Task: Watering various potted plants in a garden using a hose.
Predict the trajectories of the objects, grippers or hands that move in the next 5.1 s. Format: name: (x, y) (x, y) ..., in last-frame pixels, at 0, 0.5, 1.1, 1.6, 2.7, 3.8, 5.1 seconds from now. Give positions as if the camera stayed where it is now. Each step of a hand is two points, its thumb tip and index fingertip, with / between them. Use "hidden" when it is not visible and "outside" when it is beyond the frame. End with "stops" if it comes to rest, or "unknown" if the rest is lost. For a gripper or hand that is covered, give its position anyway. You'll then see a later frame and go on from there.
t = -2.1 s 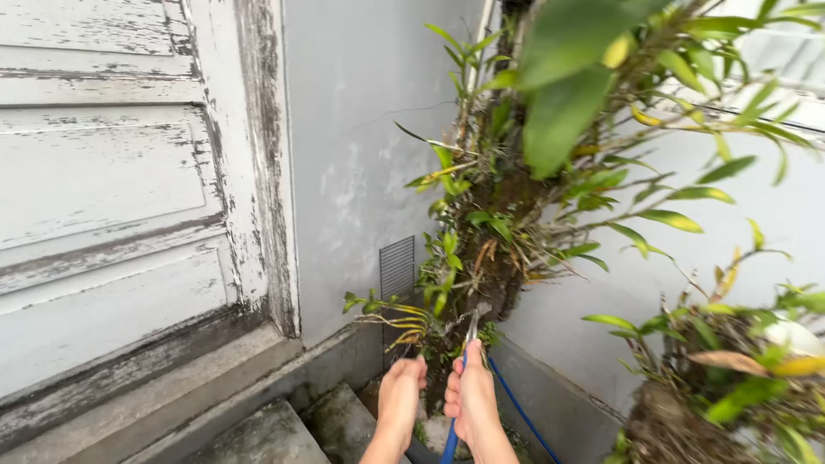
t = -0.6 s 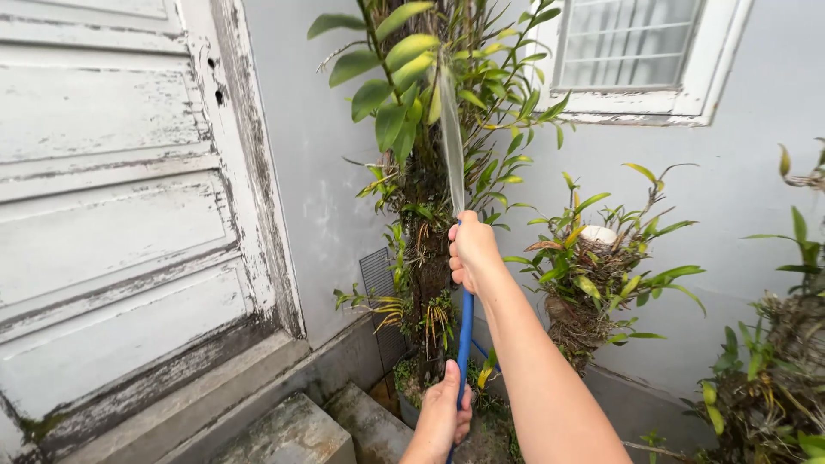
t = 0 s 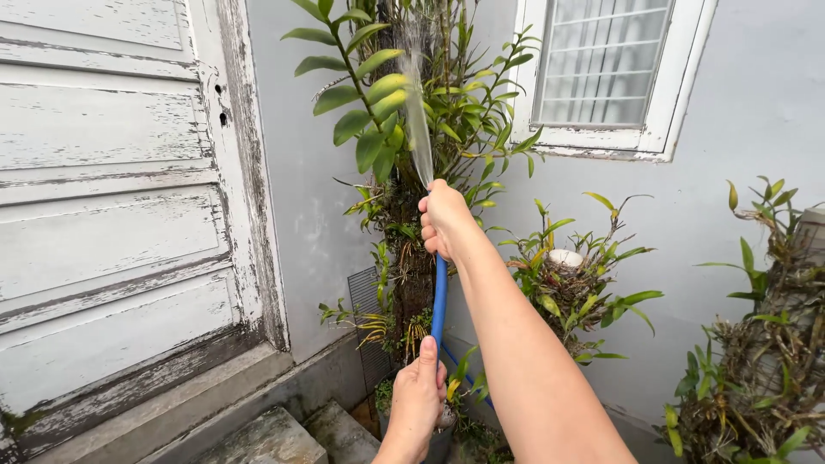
blue garden hose: (440, 299) (484, 286) (424, 325) (248, 315) (227, 270) (256, 324) (324, 387)
left hand: (425, 340)/(436, 387) (466, 341)/(485, 383) (404, 382)/(417, 425) (219, 357)/(238, 398) (204, 290)/(221, 310) (246, 331)/(254, 357) unknown
right hand: (435, 186)/(427, 205) (471, 162)/(459, 181) (426, 213)/(411, 230) (294, 195)/(270, 213) (257, 186)/(236, 201) (278, 260)/(260, 275) (337, 378)/(314, 397)

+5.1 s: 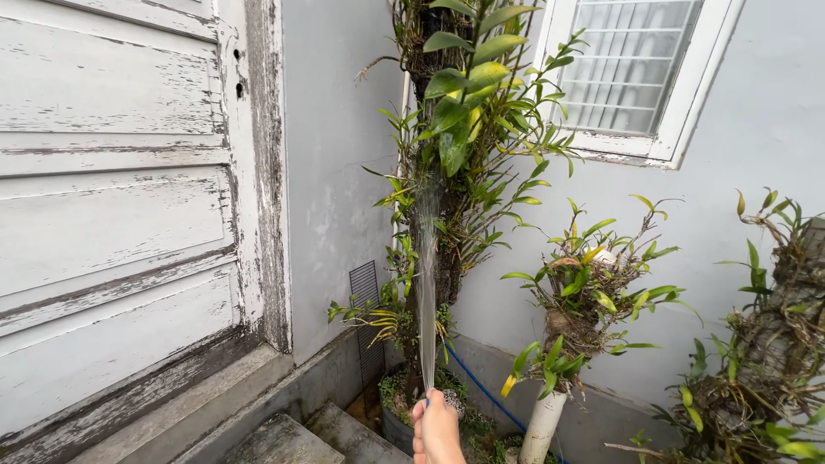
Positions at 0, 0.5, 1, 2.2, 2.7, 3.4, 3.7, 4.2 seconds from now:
blue garden hose: (427, 402) (480, 425) (553, 448) (804, 312) outside outside outside outside
right hand: (439, 391)/(419, 415) (490, 411)/(476, 436) (554, 360)/(543, 383) (775, 231)/(770, 253) (820, 247)/(822, 268) (812, 327)/(823, 351) (792, 381)/(805, 407) (766, 416)/(775, 446)

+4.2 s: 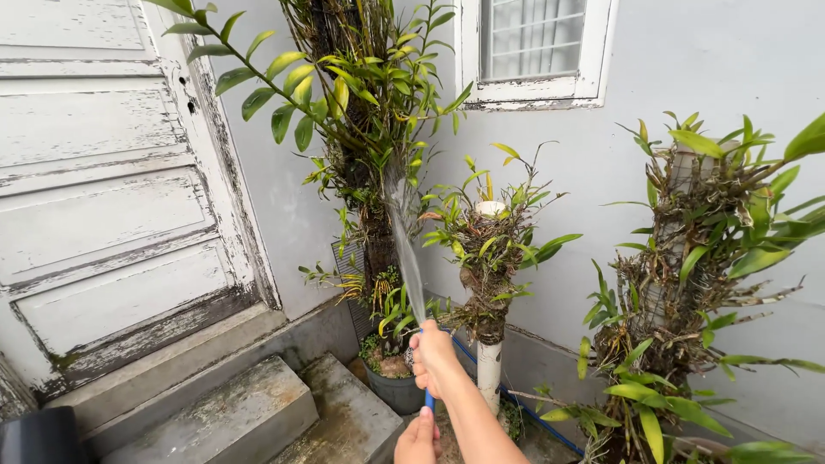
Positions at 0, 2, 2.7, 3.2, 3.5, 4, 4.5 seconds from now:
blue garden hose: (429, 400) outside outside (339, 446) (374, 400) (433, 386) (417, 356)
right hand: (428, 323)/(415, 344) (324, 413)/(299, 434) (371, 425)/(355, 443) (347, 338)/(329, 365) (371, 286)/(354, 318) (443, 280)/(424, 308) (416, 244)/(398, 275)

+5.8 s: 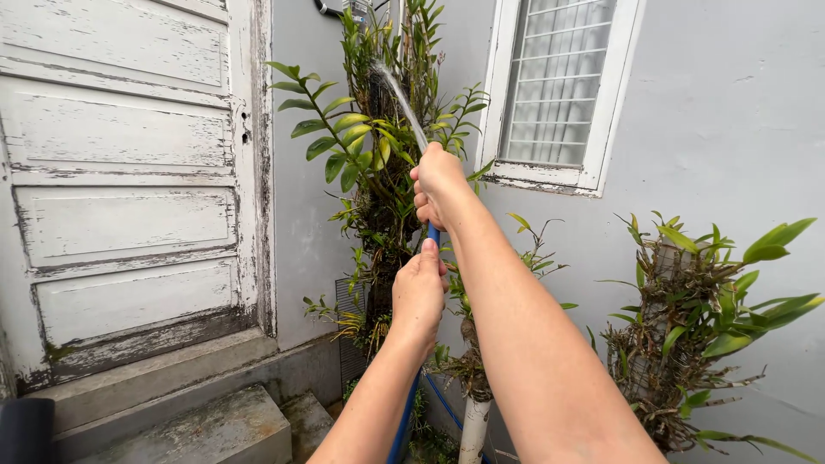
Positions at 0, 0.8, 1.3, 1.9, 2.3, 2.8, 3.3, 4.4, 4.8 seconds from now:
blue garden hose: (433, 233) (460, 294) (534, 457) (587, 458) (593, 463) outside outside outside outside
left hand: (425, 243)/(447, 275) (451, 306)/(469, 340) outside outside outside outside outside outside outside
right hand: (436, 150)/(414, 174) (471, 217)/(449, 236) (546, 378)/(533, 395) (592, 378)/(580, 392) (599, 384)/(587, 397) (541, 393)/(529, 405) (510, 419)/(499, 428) (539, 406)/(524, 417) (577, 431)/(563, 440)

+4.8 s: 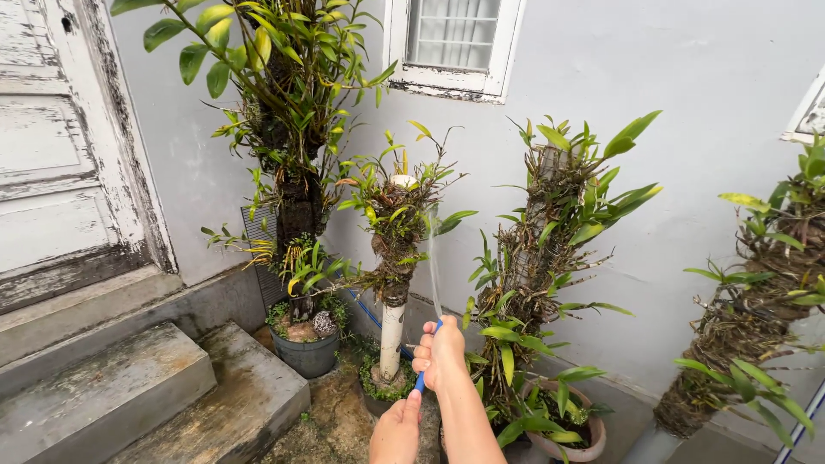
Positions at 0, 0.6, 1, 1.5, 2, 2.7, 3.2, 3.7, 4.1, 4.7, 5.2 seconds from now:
blue garden hose: (420, 382) (419, 428) (397, 452) (367, 427) (290, 432) (293, 408) (374, 390) (413, 408) (410, 430) (377, 441) (330, 439)
left hand: (411, 393)/(419, 426) (410, 440)/outside (390, 463)/outside (358, 440)/outside (285, 442)/outside (280, 421)/outside (358, 403)/(357, 449) (405, 422)/(409, 451) (406, 445)/outside (371, 455)/outside (324, 451)/outside
right hand: (445, 319)/(432, 328) (442, 364)/(430, 373) (415, 382)/(402, 394) (396, 354)/(380, 367) (324, 359)/(306, 370) (341, 329)/(318, 342) (414, 317)/(395, 329) (439, 342)/(426, 352) (432, 365)/(418, 375) (411, 370)/(391, 383) (363, 367)/(339, 379)

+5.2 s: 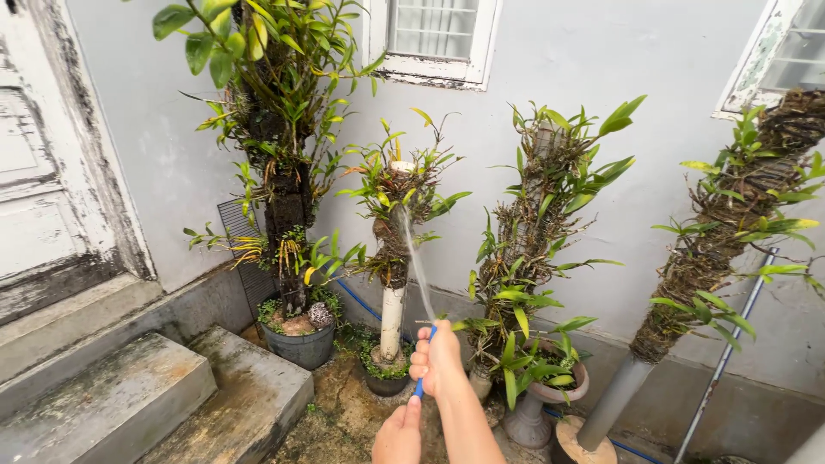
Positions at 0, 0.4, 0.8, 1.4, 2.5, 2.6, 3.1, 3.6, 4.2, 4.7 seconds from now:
blue garden hose: (419, 388) (362, 432) (400, 402) (491, 372) (497, 321) (479, 319) (409, 295) (379, 274) (386, 285) (463, 324)
left hand: (411, 400)/(420, 428) (361, 436)/(373, 463) (390, 413)/(396, 445) (477, 382)/(475, 417) (485, 330)/(485, 364) (467, 325)/(469, 358) (401, 299)/(400, 331) (372, 279)/(373, 308) (378, 287)/(378, 319) (451, 332)/(454, 367)
right hand: (441, 322)/(425, 334) (376, 357)/(360, 376) (438, 333)/(420, 344) (546, 308)/(527, 316) (542, 264)/(516, 264) (523, 262)/(496, 261) (454, 240)/(428, 242) (412, 217)/(391, 224) (425, 225)/(402, 230) (499, 260)/(471, 265)

